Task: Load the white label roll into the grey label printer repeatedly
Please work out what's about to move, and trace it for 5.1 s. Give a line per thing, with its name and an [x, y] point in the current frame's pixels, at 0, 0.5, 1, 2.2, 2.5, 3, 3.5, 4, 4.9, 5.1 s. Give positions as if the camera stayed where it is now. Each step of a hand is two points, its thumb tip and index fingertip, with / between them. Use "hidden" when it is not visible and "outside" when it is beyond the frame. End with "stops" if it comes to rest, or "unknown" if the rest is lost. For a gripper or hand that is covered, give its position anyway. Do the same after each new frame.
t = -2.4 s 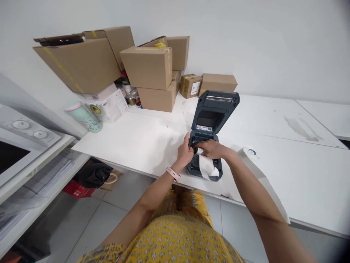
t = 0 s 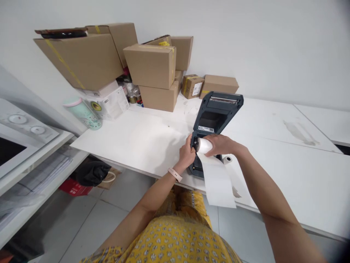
grey label printer: [208, 134] [208, 137] [209, 136] [210, 137] [210, 137] [210, 151] [209, 153] [209, 152] [209, 155] [208, 155]
right hand: [207, 154]/[203, 143] [202, 156]/[197, 147] [195, 171]/[196, 157] [254, 111]/[249, 101] [244, 96]/[230, 99] [221, 175]/[219, 161] [221, 179]/[216, 166] [223, 179]/[214, 166] [223, 175]/[215, 163] [224, 175]/[214, 163]

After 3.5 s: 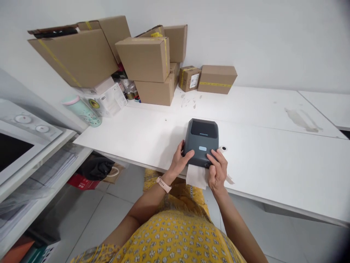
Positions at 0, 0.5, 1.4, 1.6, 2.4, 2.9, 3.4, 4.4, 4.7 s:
grey label printer: [202, 142] [202, 141] [201, 143] [201, 143] [201, 142] [202, 142] [204, 134] [204, 127] [204, 126]
left hand: [193, 149]/[185, 139] [193, 150]/[186, 140] [200, 175]/[197, 177] [199, 175]/[198, 177] [187, 165]/[186, 169] [186, 152]/[185, 141] [184, 122]/[184, 112] [193, 133]/[186, 122] [191, 133]/[185, 122]
right hand: [213, 166]/[208, 154] [216, 166]/[207, 154] [214, 161]/[207, 150] [215, 161]/[206, 151] [209, 156]/[206, 149] [219, 162]/[221, 149] [235, 117]/[235, 103] [198, 141]/[193, 131] [198, 143]/[192, 134]

